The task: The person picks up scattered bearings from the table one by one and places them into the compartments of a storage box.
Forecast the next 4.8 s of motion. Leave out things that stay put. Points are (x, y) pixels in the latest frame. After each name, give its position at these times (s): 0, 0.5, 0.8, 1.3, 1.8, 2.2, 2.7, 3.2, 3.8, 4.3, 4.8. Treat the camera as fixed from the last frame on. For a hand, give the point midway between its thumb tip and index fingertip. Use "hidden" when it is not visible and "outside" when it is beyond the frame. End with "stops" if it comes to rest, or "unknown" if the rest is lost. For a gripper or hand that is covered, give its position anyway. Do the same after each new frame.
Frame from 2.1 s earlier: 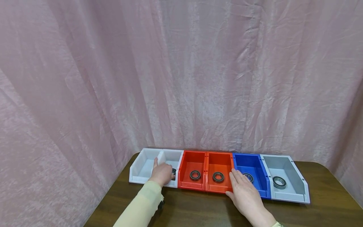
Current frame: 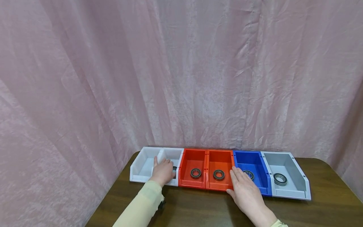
left hand: (172, 169) (172, 166) (171, 164) (170, 165) (170, 167) (165, 173) (161, 184) (158, 190) (154, 196) (150, 200) (149, 203)

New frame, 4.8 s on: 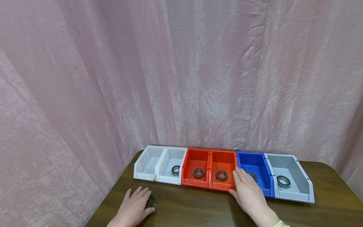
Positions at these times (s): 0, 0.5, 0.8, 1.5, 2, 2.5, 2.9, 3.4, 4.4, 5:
dark metal ring bearing: (151, 201) (151, 201) (151, 201) (151, 201) (151, 201) (151, 201) (151, 200) (150, 200) (150, 196) (150, 189)
left hand: (152, 200) (151, 202) (151, 202) (151, 201) (151, 201) (151, 201) (152, 201) (151, 201) (151, 196) (150, 190)

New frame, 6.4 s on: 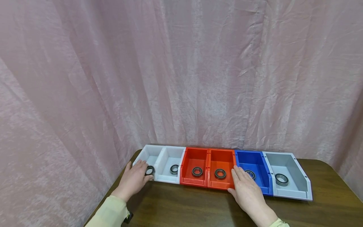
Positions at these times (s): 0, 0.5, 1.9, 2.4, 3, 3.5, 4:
dark metal ring bearing: (149, 170) (149, 166) (151, 161) (152, 163) (152, 165) (152, 165) hidden
left hand: (149, 171) (148, 166) (149, 161) (151, 163) (151, 165) (149, 166) unknown

